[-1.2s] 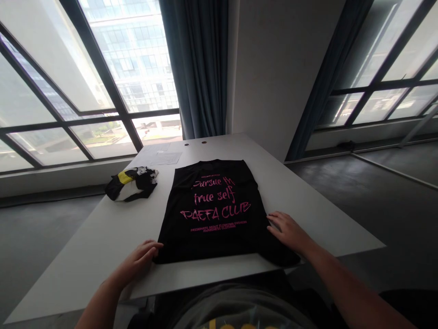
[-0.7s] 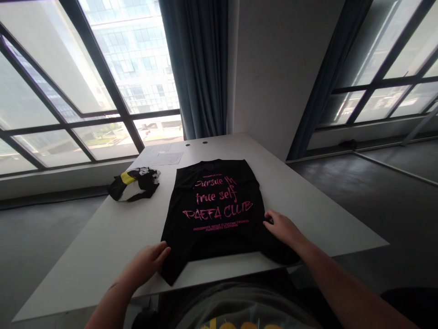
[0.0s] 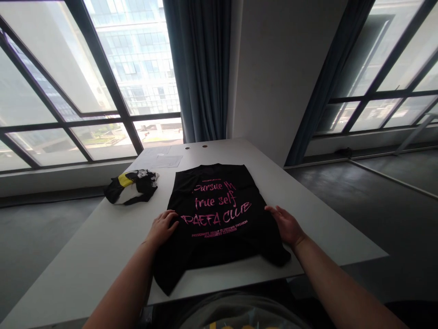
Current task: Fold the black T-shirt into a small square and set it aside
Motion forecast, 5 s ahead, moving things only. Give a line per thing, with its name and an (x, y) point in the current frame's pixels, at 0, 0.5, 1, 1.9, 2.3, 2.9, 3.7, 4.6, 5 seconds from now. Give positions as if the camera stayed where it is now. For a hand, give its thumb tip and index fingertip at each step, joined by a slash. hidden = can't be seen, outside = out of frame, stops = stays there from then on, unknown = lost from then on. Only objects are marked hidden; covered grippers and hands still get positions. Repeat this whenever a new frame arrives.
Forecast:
black T-shirt with pink lettering: (215, 214) (217, 215) (217, 215) (217, 219) (218, 222) (215, 216) (215, 209) stops
left hand: (177, 222)/(178, 217) (176, 224)/(178, 217) (176, 229)/(179, 217) (182, 179)/(181, 177) (180, 177)/(179, 174) (176, 174)/(174, 171) (177, 177)/(175, 173) (191, 260)/(201, 234) (172, 261)/(186, 250)
right hand: (275, 205)/(259, 211) (282, 235)/(279, 232) (256, 199)/(257, 190) (250, 176)/(249, 174) (246, 174)/(245, 172) (241, 170)/(241, 166) (256, 194)/(253, 187) (254, 244)/(244, 230) (284, 244)/(271, 233)

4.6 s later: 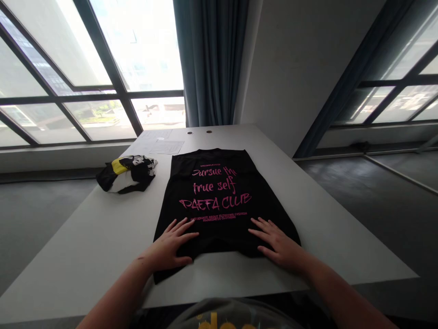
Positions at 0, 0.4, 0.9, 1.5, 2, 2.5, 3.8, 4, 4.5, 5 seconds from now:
black T-shirt with pink lettering: (216, 199) (215, 203) (216, 205) (217, 209) (217, 209) (217, 209) (216, 211) (216, 208) (217, 203) (220, 206)
left hand: (188, 260)/(200, 232) (167, 261)/(182, 249) (145, 257)/(154, 257) (213, 244)/(215, 224) (211, 246)/(213, 227) (186, 241)/(183, 224) (196, 206)/(196, 194) stops
right hand: (258, 248)/(248, 231) (293, 251)/(278, 238) (320, 251)/(314, 253) (227, 243)/(221, 221) (226, 246)/(222, 226) (259, 229)/(258, 213) (210, 202)/(210, 188) (202, 180)/(203, 171) (200, 164)/(201, 159) (199, 166)/(202, 159)

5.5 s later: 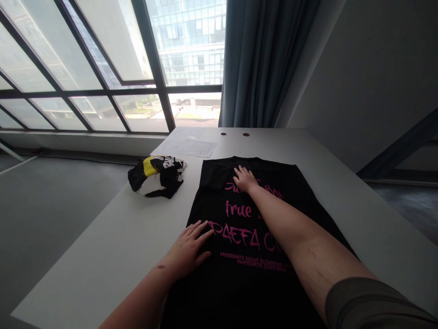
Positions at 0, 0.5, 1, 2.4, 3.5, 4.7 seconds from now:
black T-shirt with pink lettering: (253, 232) (255, 228) (252, 224) (270, 235) (269, 233) (269, 231)
left hand: (208, 254)/(215, 232) (186, 242)/(184, 241) (183, 251)/(185, 251) outside/(254, 311) (240, 261)/(238, 232) (228, 197)/(228, 186)
right hand: (234, 177)/(236, 168) (201, 177)/(200, 176) (200, 174)/(199, 170) (241, 173)/(243, 166) (240, 172)/(243, 166) (241, 164)/(242, 160)

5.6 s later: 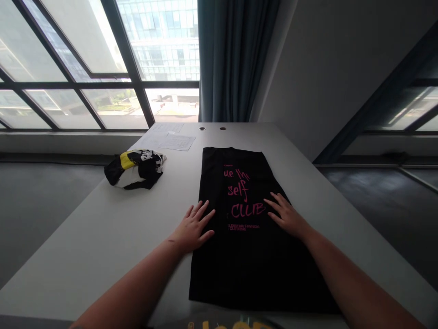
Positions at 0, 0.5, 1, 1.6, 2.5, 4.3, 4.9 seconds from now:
left hand: (213, 233)/(215, 212) (211, 279)/(221, 252) (216, 294)/(227, 282) (227, 290)/(222, 289) (230, 197)/(221, 186) (307, 296)/(318, 297) (294, 287)/(305, 288)
right hand: (269, 212)/(264, 201) (282, 222)/(277, 209) (290, 231)/(286, 217) (291, 231)/(285, 217) (293, 231)/(287, 218) (302, 204)/(286, 200) (266, 167)/(263, 169)

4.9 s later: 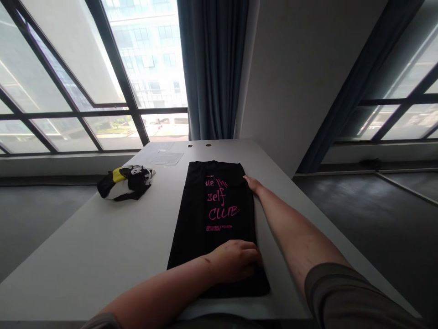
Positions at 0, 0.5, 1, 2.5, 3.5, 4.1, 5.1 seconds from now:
black T-shirt with pink lettering: (217, 218) (210, 217) (207, 219) (208, 216) (202, 219) (205, 213) (201, 239)
left hand: (252, 269)/(260, 269) (226, 274)/(235, 276) (208, 289)/(212, 284) (209, 241)/(210, 221) (190, 297)/(202, 270) (174, 269)/(188, 259) (154, 290)/(167, 287)
right hand: (241, 175)/(240, 177) (226, 166)/(223, 169) (208, 184)/(209, 179) (226, 210)/(226, 201) (216, 282)/(208, 255) (226, 277)/(206, 255) (251, 306)/(233, 312)

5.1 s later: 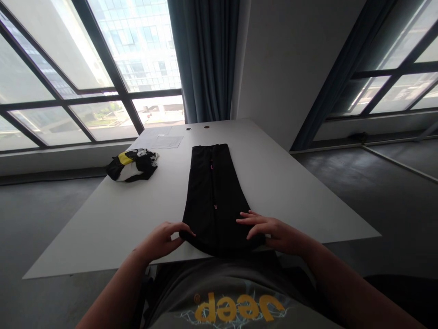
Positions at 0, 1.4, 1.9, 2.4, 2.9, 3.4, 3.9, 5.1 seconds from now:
black T-shirt with pink lettering: (216, 198) (215, 187) stops
left hand: (183, 238)/(193, 235) (189, 202)/(189, 193) (188, 201)/(190, 194) (185, 197)/(188, 192) (212, 211)/(212, 198) (196, 205)/(193, 193) (193, 204)/(193, 194) (192, 194)/(193, 186)
right hand: (261, 238)/(247, 243) (242, 199)/(238, 191) (240, 200)/(236, 196) (236, 198)/(235, 188) (222, 211)/(219, 199) (239, 201)/(239, 189) (243, 197)/(242, 194) (238, 198)/(236, 187)

